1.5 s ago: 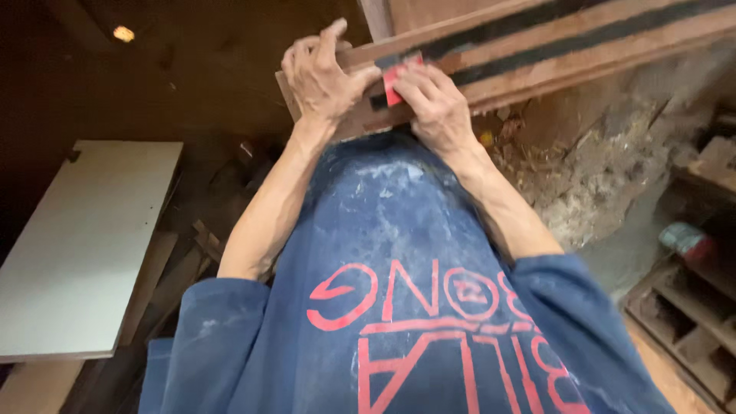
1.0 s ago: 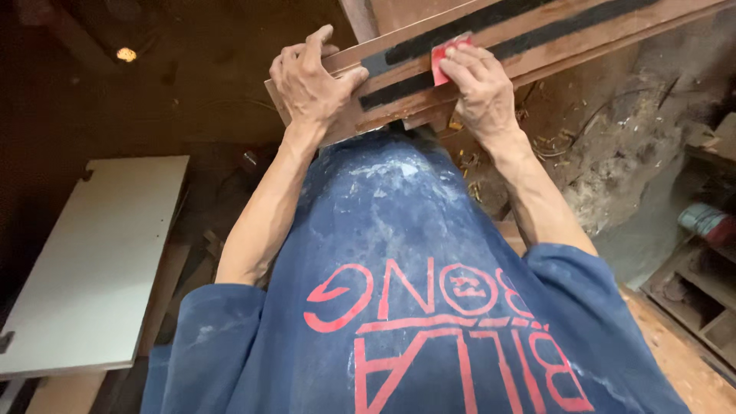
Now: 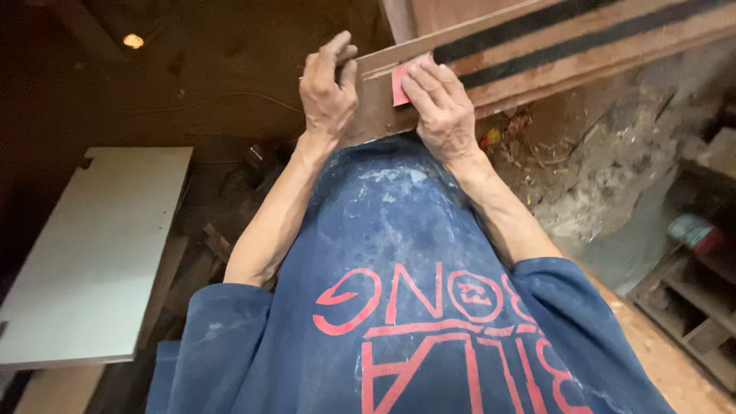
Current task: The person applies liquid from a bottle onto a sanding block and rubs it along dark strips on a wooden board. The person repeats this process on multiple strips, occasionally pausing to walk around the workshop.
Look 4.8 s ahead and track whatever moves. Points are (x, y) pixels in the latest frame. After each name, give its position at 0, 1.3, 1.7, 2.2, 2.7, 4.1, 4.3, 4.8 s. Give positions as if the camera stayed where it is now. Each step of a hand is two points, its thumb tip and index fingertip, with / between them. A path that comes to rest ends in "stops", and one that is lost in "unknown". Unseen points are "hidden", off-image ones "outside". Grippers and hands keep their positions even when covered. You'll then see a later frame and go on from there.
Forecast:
small red and yellow spreader card: (409, 82) (408, 79) (407, 88) (409, 48) (401, 89) hidden outside outside
left hand: (348, 62)/(343, 35) (343, 60)/(331, 30) (364, 75)/(353, 44) (355, 73)/(345, 48) (350, 78)/(342, 52) (341, 63)/(331, 35) (351, 67)/(342, 41) (484, 40)/(492, 6)
right hand: (420, 99)/(406, 84) (416, 97)/(402, 84) (425, 94)/(411, 80) (427, 73)/(421, 53) (414, 106)/(398, 92) (465, 63)/(462, 42) (618, 5)/outside outside

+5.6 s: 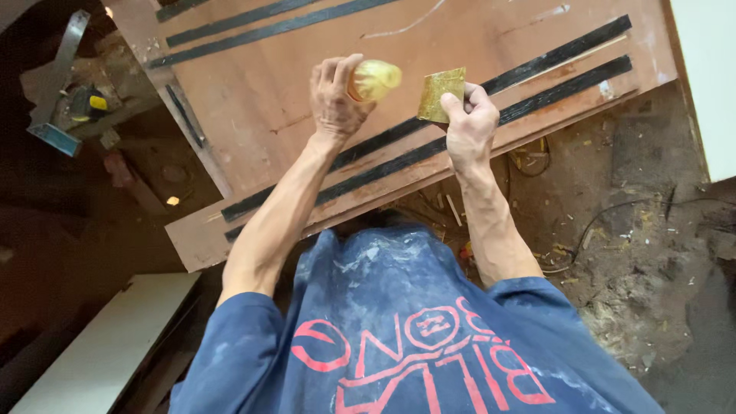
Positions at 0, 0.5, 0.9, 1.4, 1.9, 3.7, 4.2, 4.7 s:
small red and yellow spreader card: (442, 94) (400, 112) (381, 123) (375, 124) (371, 125) (428, 39) (356, 131) (237, 216)
yellow glue bottle with red label: (366, 80) (311, 90) (290, 105) (286, 103) (280, 102) (272, 87) hidden hidden
left hand: (372, 88)/(358, 55) (314, 92)/(332, 73) (293, 102)/(312, 86) (288, 101)/(307, 84) (282, 98)/(300, 83) (298, 107)/(250, 64) unknown
right hand: (446, 92)/(445, 84) (408, 111)/(405, 102) (390, 121)/(385, 114) (385, 121)/(379, 115) (381, 122)/(375, 115) (461, 16)/(437, 5) (352, 128)/(362, 119) (251, 225)/(236, 220)

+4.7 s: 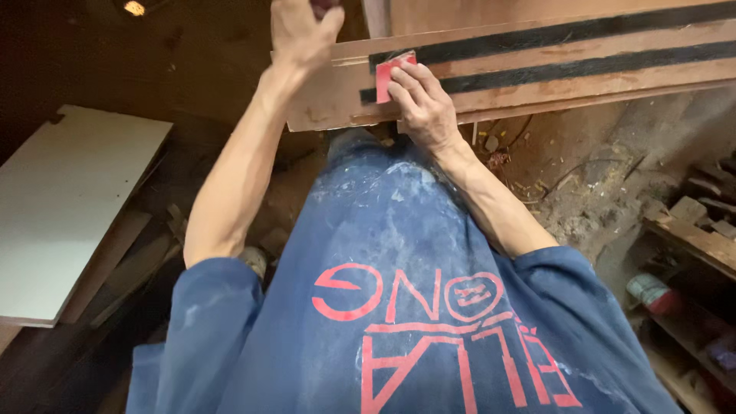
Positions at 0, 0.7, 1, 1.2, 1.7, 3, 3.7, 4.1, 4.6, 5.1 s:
small red and yellow spreader card: (393, 77) (390, 77) (402, 72) (403, 67) (379, 90) (417, 41) (593, 19) (577, 12) (575, 23) (573, 23)
left hand: (331, 19)/(327, 6) (339, 66)/(339, 27) (355, 75)/(354, 23) (354, 78)/(354, 24) (335, 65)/(333, 20) (354, 85)/(353, 29) (415, 69)/(409, 27) (449, 33)/outside outside outside
right hand: (405, 95)/(396, 83) (395, 89)/(387, 79) (411, 91)/(401, 78) (409, 87)/(401, 75) (386, 101)/(379, 93) (420, 62)/(418, 47) (575, 48)/(569, 29) (587, 11)/(586, 1) (584, 43)/(585, 30) (574, 49)/(565, 49)

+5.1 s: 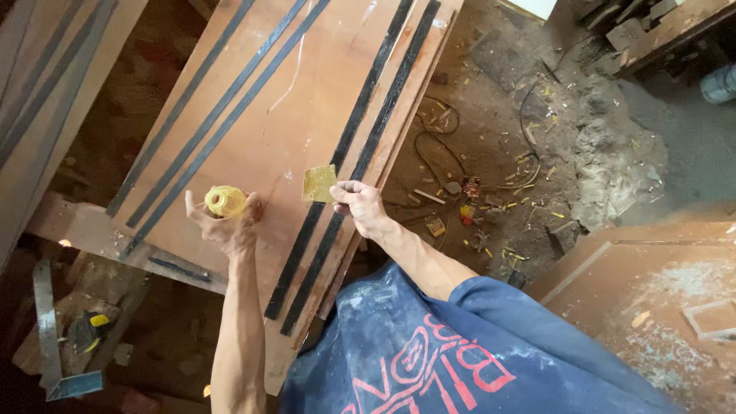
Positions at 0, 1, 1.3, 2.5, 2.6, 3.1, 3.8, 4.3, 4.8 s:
small red and yellow spreader card: (320, 183) (389, 64) (395, 64) (397, 72) (398, 56) (402, 60) (397, 44) (392, 30) (348, 54)
yellow glue bottle with red label: (227, 204) (313, 97) stops
left hand: (255, 193)/(194, 191) (329, 102)/(294, 98) (330, 96)/(294, 94) (368, 120)/(356, 103) (369, 119)/(356, 102) (369, 121)/(352, 104) (369, 126)/(348, 109) (361, 121)/(344, 106) (333, 102)/(281, 114)
right hand: (335, 187)/(336, 187) (400, 61)/(394, 65) (409, 61)/(401, 63) (407, 63)/(398, 69) (407, 52)/(397, 58) (409, 49)/(405, 55) (408, 16)/(404, 33) (401, 31)/(394, 21) (365, 55)/(360, 54)

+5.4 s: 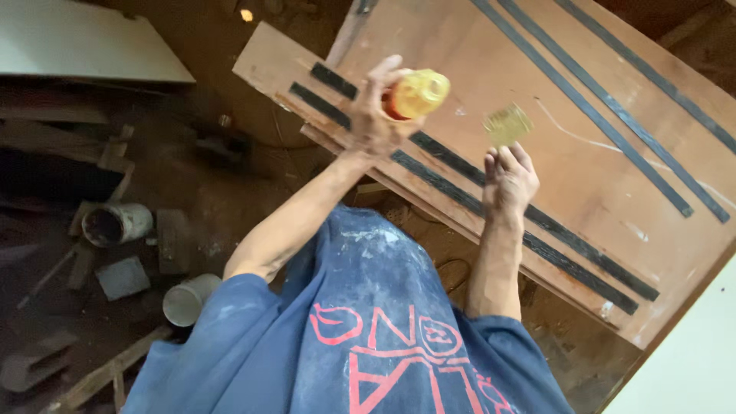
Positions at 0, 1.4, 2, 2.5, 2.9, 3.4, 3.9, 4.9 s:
small red and yellow spreader card: (507, 125) (432, 39) (455, 224) (437, 79) (436, 65) (424, 45) (380, 11) hidden
yellow glue bottle with red label: (415, 95) (142, 14) (235, 60) (173, 25) outside outside outside outside
left hand: (423, 108)/(393, 58) (184, 44)/(139, 11) (275, 83)/(243, 32) (211, 55)/(174, 12) outside (406, 11)/outside (385, 40)/outside outside
right hand: (506, 151)/(512, 144) (447, 57)/(444, 59) (416, 141)/(414, 139) (475, 78)/(472, 73) (450, 63)/(457, 58) (442, 32)/(450, 33) outside outside

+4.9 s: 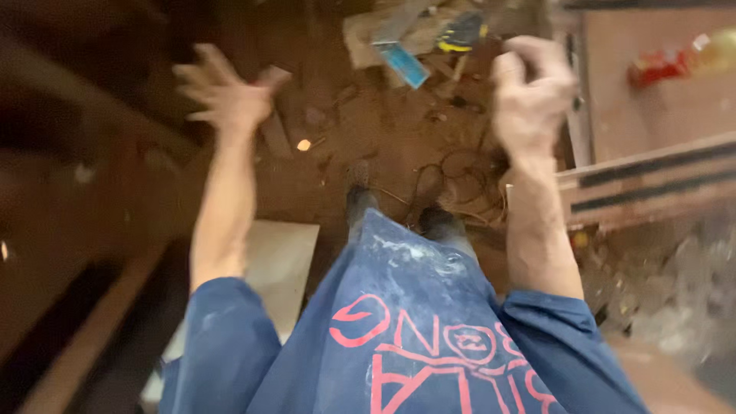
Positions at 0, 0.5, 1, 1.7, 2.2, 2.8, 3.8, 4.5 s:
left hand: (278, 73)/(204, 45) (295, 3)/outside (576, 278)/(556, 276) (577, 285)/(546, 306) (501, 260)/(526, 258) (581, 281)/(584, 271) outside outside
right hand: (500, 61)/(501, 47) (408, 138)/(409, 130) (577, 254)/(596, 245) (559, 331)/(540, 317) (482, 337)/(478, 345) (593, 343)/(597, 344) outside outside

